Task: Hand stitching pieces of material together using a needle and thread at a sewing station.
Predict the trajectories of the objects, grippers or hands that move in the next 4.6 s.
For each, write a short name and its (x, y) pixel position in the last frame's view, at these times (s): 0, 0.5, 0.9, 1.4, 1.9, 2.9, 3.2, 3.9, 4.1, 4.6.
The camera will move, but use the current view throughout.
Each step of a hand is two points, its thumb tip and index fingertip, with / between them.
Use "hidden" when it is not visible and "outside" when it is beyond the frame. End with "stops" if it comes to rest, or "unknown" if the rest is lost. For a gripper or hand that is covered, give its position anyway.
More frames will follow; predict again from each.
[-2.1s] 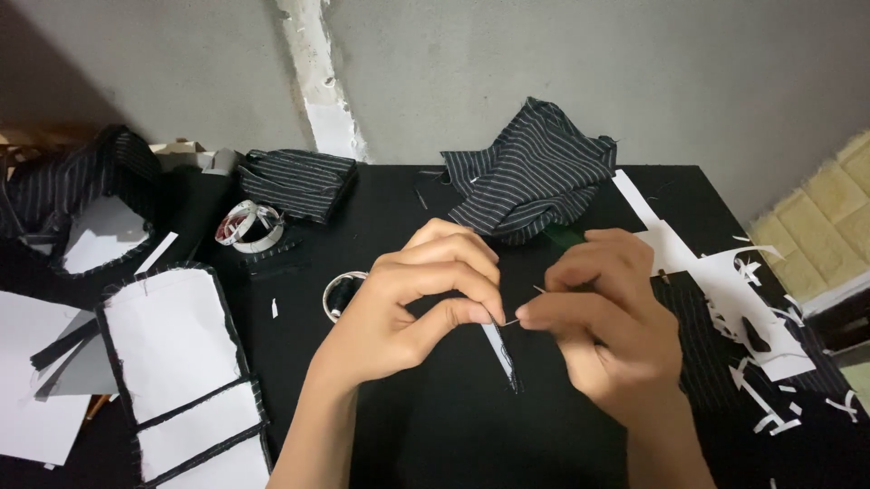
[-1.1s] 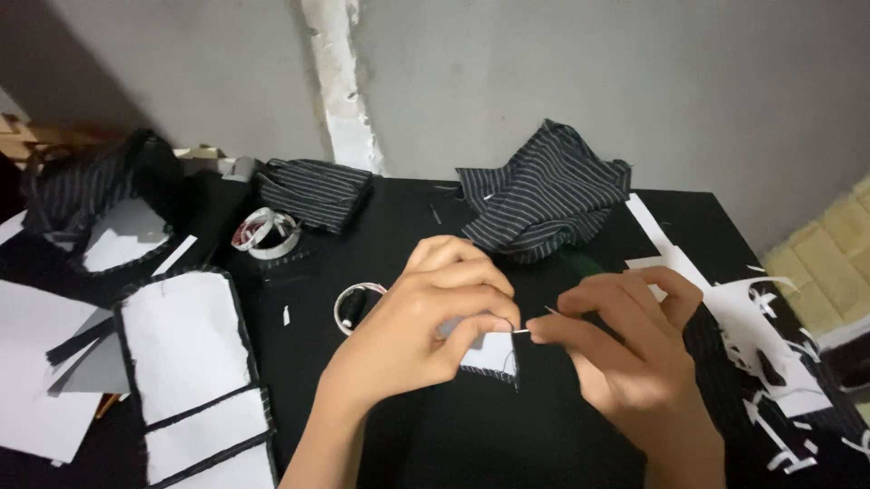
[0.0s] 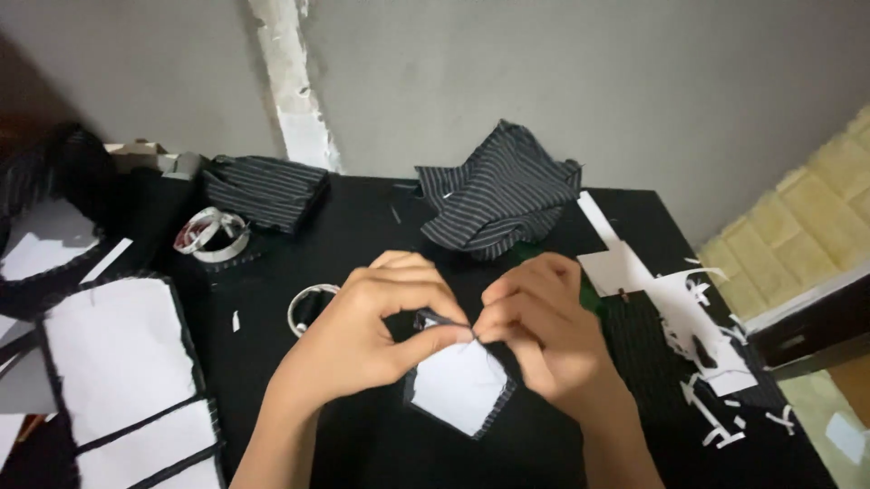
small pinstriped fabric panel with white backing: (458, 380) (453, 321) (463, 316) (378, 227) (484, 319) (486, 302) (486, 312) (490, 304) (497, 307) (497, 327)
sewing needle with black thread: (474, 336) (494, 288) (495, 289) (497, 290) (498, 291) (493, 276) (491, 271) (484, 259) (502, 265) hidden
left hand: (476, 336)/(464, 338) (467, 287)/(459, 298) (429, 257)/(430, 266) (357, 219)/(359, 224) (489, 291)/(488, 276) (487, 287)/(483, 287) (496, 309)/(499, 296) (489, 285)/(490, 279) (498, 290)/(499, 282) (503, 300)/(505, 302)
right hand: (495, 310)/(494, 337) (491, 304)/(496, 303) (576, 323)/(553, 309) (795, 267)/(776, 260) (518, 300)/(518, 294) (510, 299)/(510, 288) (514, 300)/(516, 293) (520, 292)/(521, 307) (526, 287)/(516, 296) (520, 286)/(511, 287)

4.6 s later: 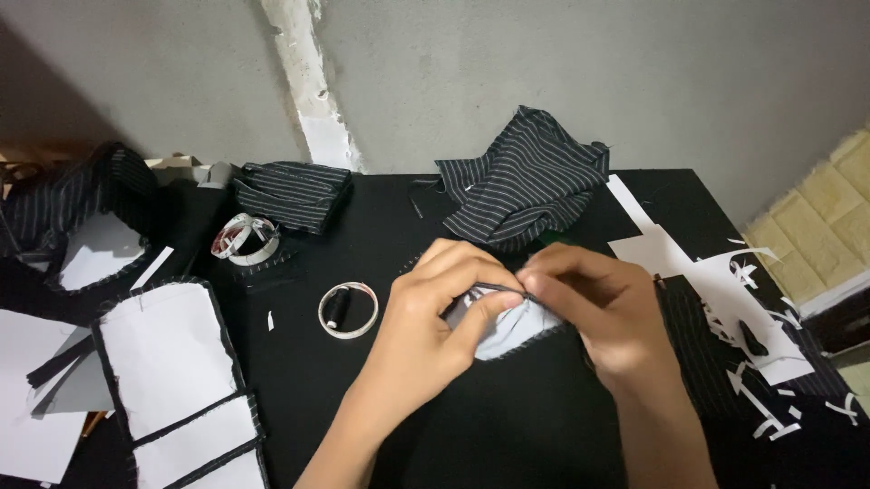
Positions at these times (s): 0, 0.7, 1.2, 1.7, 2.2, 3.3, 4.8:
small pinstriped fabric panel with white backing: (511, 321) (424, 301) (494, 333) (493, 338) (466, 358) (477, 415) (354, 246)
sewing needle with black thread: hidden hidden (518, 331) (515, 323) (506, 340) (528, 365) hidden
left hand: (516, 292)/(519, 295) (421, 259)/(428, 271) (494, 306)/(499, 322) (495, 309)/(502, 328) (482, 310)/(500, 337) (520, 372)/(517, 361) (310, 198)/(314, 203)
right hand: (536, 278)/(527, 279) outside (537, 309)/(537, 320) (549, 289)/(527, 317) (532, 309)/(520, 334) (519, 353)/(514, 298) unknown

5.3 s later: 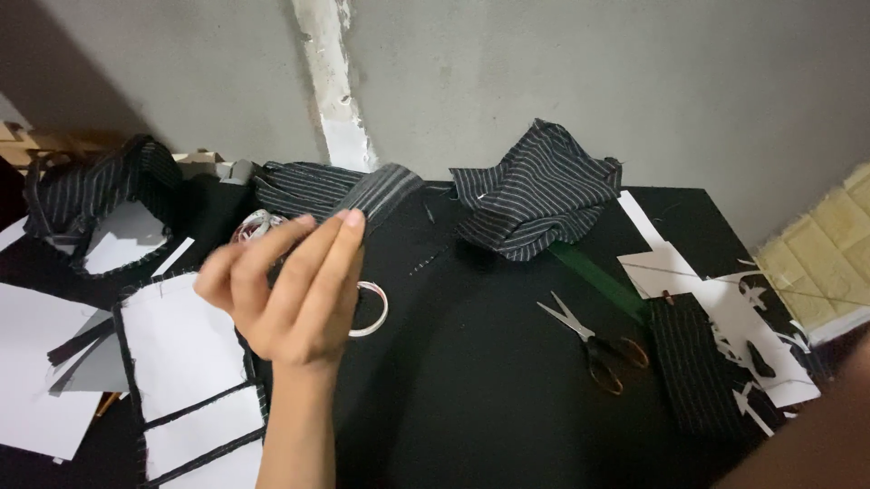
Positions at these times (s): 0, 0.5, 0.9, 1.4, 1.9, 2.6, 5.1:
small pinstriped fabric panel with white backing: (374, 200) (476, 307) (489, 328) (489, 316) (494, 303) (505, 286) (444, 300)
left hand: (360, 214)/(369, 224) (479, 257)/(485, 244) (504, 274)/(502, 263) (503, 281)/(501, 273) (476, 286)/(498, 280) (500, 282)/(509, 273) (442, 258)/(458, 268)

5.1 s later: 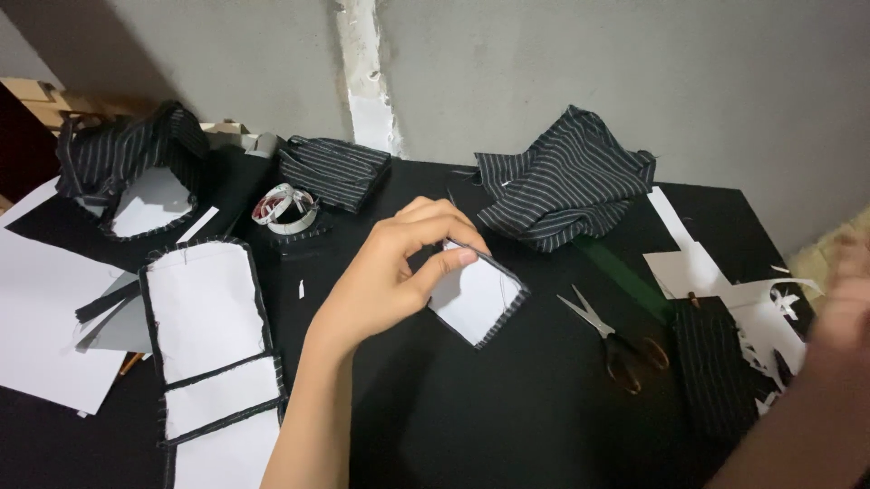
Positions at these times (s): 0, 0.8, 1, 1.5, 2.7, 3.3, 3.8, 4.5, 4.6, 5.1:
small pinstriped fabric panel with white backing: (472, 292) (509, 351) (507, 348) (500, 347) (490, 349) (496, 351) (509, 336) (385, 262) (362, 262) (451, 267)
sewing needle with black thread: hidden (531, 330) (529, 327) (534, 333) (526, 328) (530, 306) (535, 285) hidden hidden hidden
left hand: (473, 250)/(488, 260) (513, 317)/(516, 334) (510, 313)/(516, 331) (518, 317)/(525, 338) (514, 326)/(516, 322) (523, 329)/(522, 332) (526, 288)/(527, 290) (369, 201)/(371, 199) (342, 195)/(345, 194) (433, 224)/(438, 212)
right hand: (865, 290)/outside (559, 313)/(545, 329) (556, 310)/(543, 324) (566, 302)/(543, 330) (547, 310)/(533, 328) (530, 337)/(531, 286) (535, 293)/(534, 317) outside/(860, 320) outside (767, 315)/(752, 305)

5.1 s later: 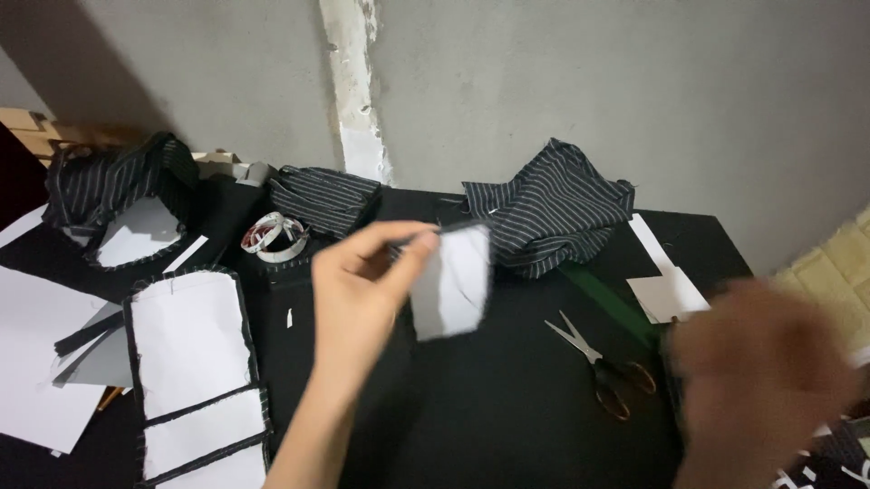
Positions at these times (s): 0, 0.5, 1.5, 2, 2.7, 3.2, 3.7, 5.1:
small pinstriped fabric panel with white backing: (447, 281) (507, 355) (545, 322) (526, 346) (553, 321) (535, 303) (548, 321) (502, 330)
sewing needle with black thread: hidden (533, 307) hidden hidden hidden (554, 289) hidden hidden
left hand: (429, 240)/(434, 229) (518, 306)/(516, 291) (812, 412)/(815, 241) unknown
right hand: (739, 323)/(726, 314) (541, 320)/(553, 314) (590, 296)/(586, 284) (571, 308)/(565, 291) (580, 311)/(580, 304) (565, 312)/(564, 291) (598, 301)/(602, 269) (866, 296)/outside

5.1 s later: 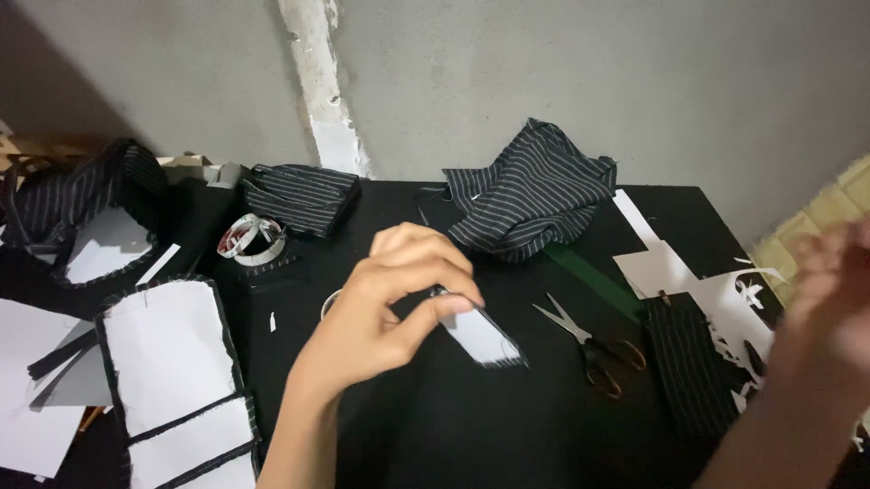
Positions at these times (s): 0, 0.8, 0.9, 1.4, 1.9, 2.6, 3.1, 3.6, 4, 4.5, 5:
small pinstriped fabric panel with white backing: (477, 330) (503, 376) (500, 379) (503, 377) (488, 382) (494, 384) (483, 335) (353, 260) (470, 285) (518, 338) (528, 308)
sewing needle with black thread: hidden (522, 341) (522, 341) (522, 344) (521, 354) (529, 363) (512, 304) (518, 299) (522, 295) (528, 289) (531, 286)
left hand: (473, 302)/(475, 311) (503, 345)/(505, 348) (503, 344)/(504, 351) (504, 347)/(508, 348) (513, 361)/(509, 361) (511, 372)/(512, 364) (509, 298)/(502, 299) (324, 201)/(323, 203) (444, 242)/(445, 225) (512, 293)/(509, 276) (522, 318)/(525, 294)
right hand: (853, 265)/(862, 244) (538, 319)/(540, 329) (539, 320)/(538, 331) (539, 320)/(535, 336) (535, 328)/(531, 351) (537, 344)/(522, 327) (523, 317)/(527, 312) outside (678, 286)/(681, 269) (541, 301)/(544, 295) (546, 301)/(547, 296)

